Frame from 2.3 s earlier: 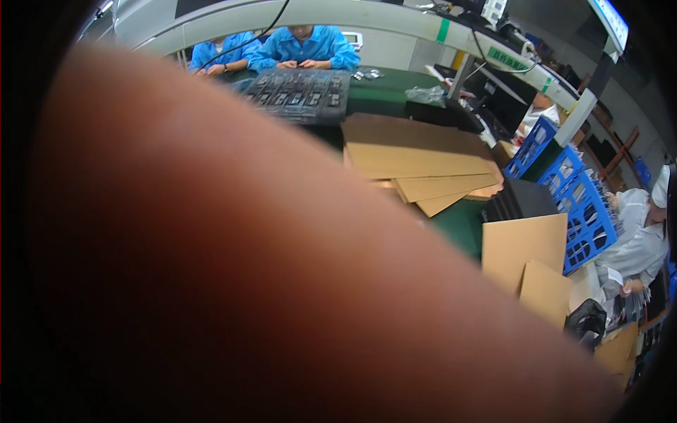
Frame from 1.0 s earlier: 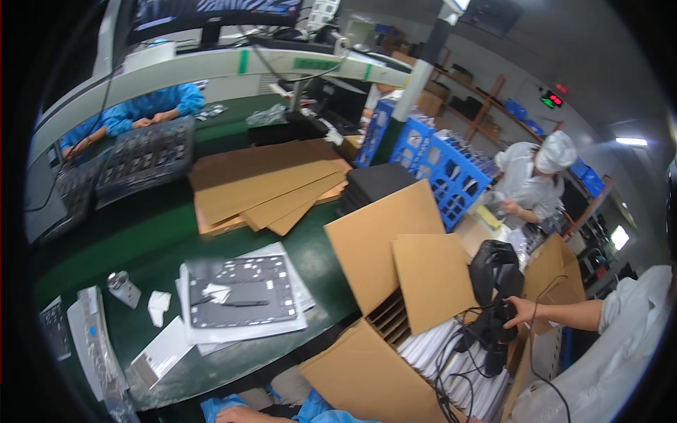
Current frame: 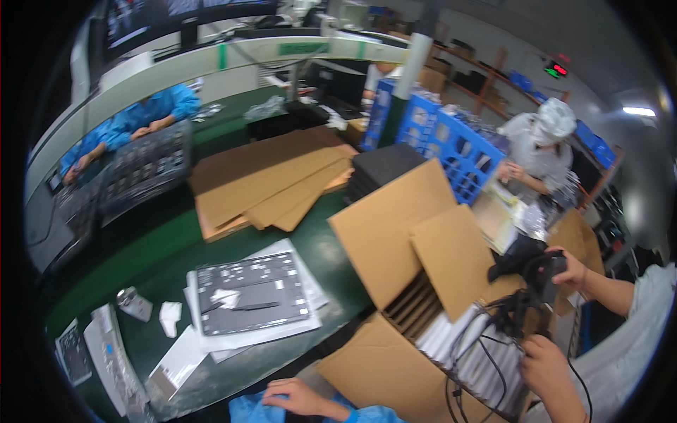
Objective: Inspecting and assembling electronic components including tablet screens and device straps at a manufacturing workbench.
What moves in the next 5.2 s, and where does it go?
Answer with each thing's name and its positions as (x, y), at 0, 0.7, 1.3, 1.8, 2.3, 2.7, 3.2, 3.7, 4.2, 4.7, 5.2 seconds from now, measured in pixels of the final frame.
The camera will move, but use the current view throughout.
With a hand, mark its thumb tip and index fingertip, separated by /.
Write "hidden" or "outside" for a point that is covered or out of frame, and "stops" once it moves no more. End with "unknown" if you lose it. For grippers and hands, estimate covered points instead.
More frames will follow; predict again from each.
black tweezers: (257, 307) (254, 309) (323, 280) stops
left hand: (269, 415)/(270, 408) (223, 308)/(220, 294) (216, 303)/(217, 293) (214, 299)/(214, 290) (213, 297)/(209, 289) (213, 297)/(209, 289) (213, 299)/(209, 290) (213, 298)/(210, 290) stops
right hand: (266, 403)/(265, 401) (265, 313)/(266, 306) (324, 286)/(331, 281) (320, 285)/(327, 281) stops

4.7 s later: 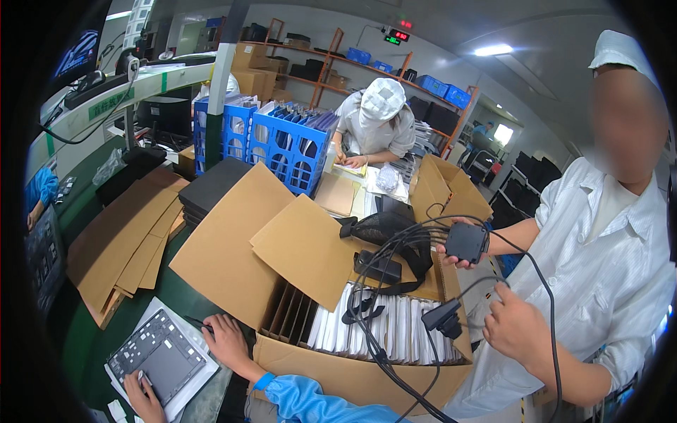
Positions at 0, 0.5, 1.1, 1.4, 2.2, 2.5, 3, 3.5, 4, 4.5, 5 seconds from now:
black tweezers: (197, 321) (199, 321) (198, 324) (201, 325) (209, 328) stops
black wired device with strap: (442, 317) (442, 317) (442, 317) (442, 317) (270, 324) (224, 403) (199, 417) (212, 396) (205, 403) (213, 395) (215, 396)
left hand: (141, 382)/(137, 375) (140, 380)/(135, 375) (141, 384)/(136, 378) (137, 381)/(128, 369) (176, 390)/(176, 388) (182, 407)/(176, 401) outside/(193, 422) outside outside outside/(216, 421) outside
right hand: (206, 329)/(209, 324) (206, 328)/(209, 323) (205, 331)/(208, 326) (206, 328)/(209, 320) (255, 340)/(281, 312) (221, 415)/(219, 383) outside/(204, 405) (218, 416)/(213, 396) outside/(213, 412) (224, 415)/(231, 418) outside/(200, 410)

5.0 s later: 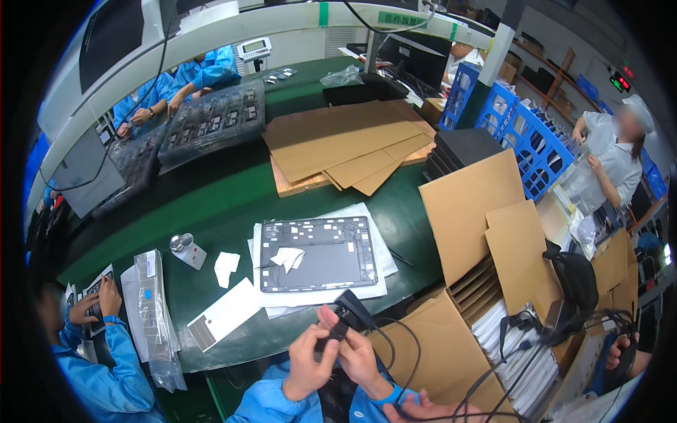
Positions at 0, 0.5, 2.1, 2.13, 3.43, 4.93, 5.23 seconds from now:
black wired device with strap: (352, 313) (384, 319) (433, 377) (436, 375) hidden hidden hidden
black wired device with strap: hidden hidden (652, 265) (652, 265) (652, 265) (188, 406) (221, 411)
left hand: (337, 341)/(334, 338) (310, 342)/(314, 334) (364, 387)/(359, 376) (364, 388)/(359, 378) (535, 246)/(535, 225) (295, 365)/(307, 350) (311, 374)/(318, 360)
right hand: (337, 338)/(329, 316) (362, 347)/(349, 345) (368, 352)/(349, 297) (370, 350)/(352, 294) (449, 346)/(443, 341) (315, 333)/(312, 337) (308, 350)/(308, 357)

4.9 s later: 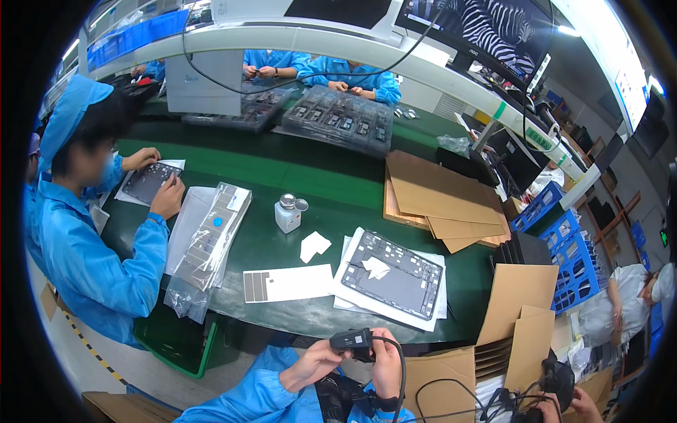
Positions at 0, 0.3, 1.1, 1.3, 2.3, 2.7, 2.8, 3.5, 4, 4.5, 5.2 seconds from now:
black wired device with strap: (352, 343) (363, 357) (406, 354) (406, 340) (392, 356) (400, 351) (404, 342) (415, 336) (399, 340) (420, 348) (484, 319)
left hand: (339, 353)/(352, 345) (341, 367)/(352, 359) (345, 368)/(352, 352) (343, 357)/(362, 335) (381, 344)/(379, 309) (389, 336)/(362, 286) (384, 334)/(360, 287) (364, 342)/(365, 312) (352, 341)/(351, 312) (364, 318)/(359, 308) (348, 274)/(351, 273)
right hand: (376, 333)/(368, 337) (360, 345)/(354, 351) (348, 345)/(342, 339) (370, 359)/(374, 337) (372, 351)/(385, 344) (365, 355)/(386, 344) (369, 352)/(385, 340) (351, 354)/(366, 347) (338, 353)/(346, 351) (341, 361)/(347, 355) (347, 382)/(351, 371)

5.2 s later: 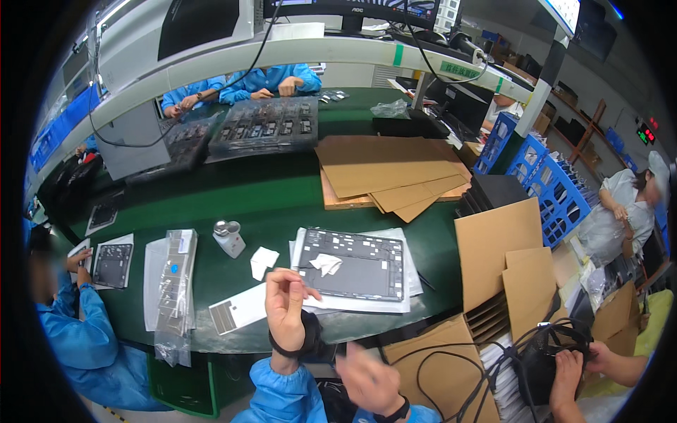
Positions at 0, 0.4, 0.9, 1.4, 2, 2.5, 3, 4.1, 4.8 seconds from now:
crumpled white wiping cloth: (326, 264) (326, 264) (326, 264) (326, 264) (326, 264) (326, 264) (326, 264) (332, 282) (379, 287)
left hand: (278, 284)/(283, 282) (318, 310)/(327, 309) (289, 308)/(293, 301) (287, 284)/(297, 283) (271, 274)/(279, 277) (269, 288)/(277, 293) (235, 294)/(244, 299) (331, 290)/(329, 280) (340, 307)/(330, 295)
right hand: (328, 387)/(327, 377) (321, 378)/(322, 347) (502, 392)/(506, 368) (531, 385)/(531, 367) (540, 384)/(542, 364) (508, 377)/(506, 358) (270, 388)/(276, 356) (383, 292)/(381, 285) (380, 286)/(374, 283)

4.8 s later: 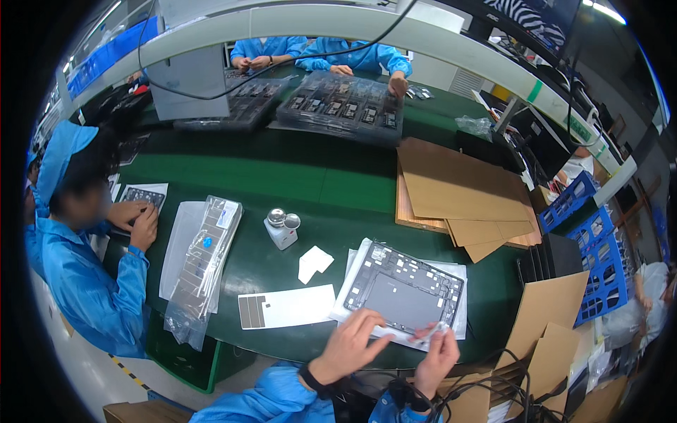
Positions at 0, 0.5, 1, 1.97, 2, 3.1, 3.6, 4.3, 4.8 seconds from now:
black tweezers: (471, 331) (471, 331) hidden hidden hidden (466, 339) (354, 362) (288, 309) (284, 308)
crumpled white wiping cloth: (434, 331) (421, 269) (395, 263) (398, 268) (391, 270) (301, 359) (326, 378) (286, 349) (282, 346)
left hand: (386, 338)/(380, 323) (355, 335)/(361, 320) (343, 321)/(355, 306) (342, 321)/(345, 299) (343, 321)/(344, 297) (316, 349)/(313, 341) (329, 368)/(333, 353) (287, 346)/(285, 325) (283, 339)/(276, 320)
right hand: (434, 329)/(428, 322) (428, 279)/(432, 275) (401, 267)/(403, 265) (403, 273)/(408, 271) (396, 281)/(401, 277) (460, 336)/(462, 337) (348, 365)/(352, 357) (285, 315)/(285, 305) (281, 315)/(282, 304)

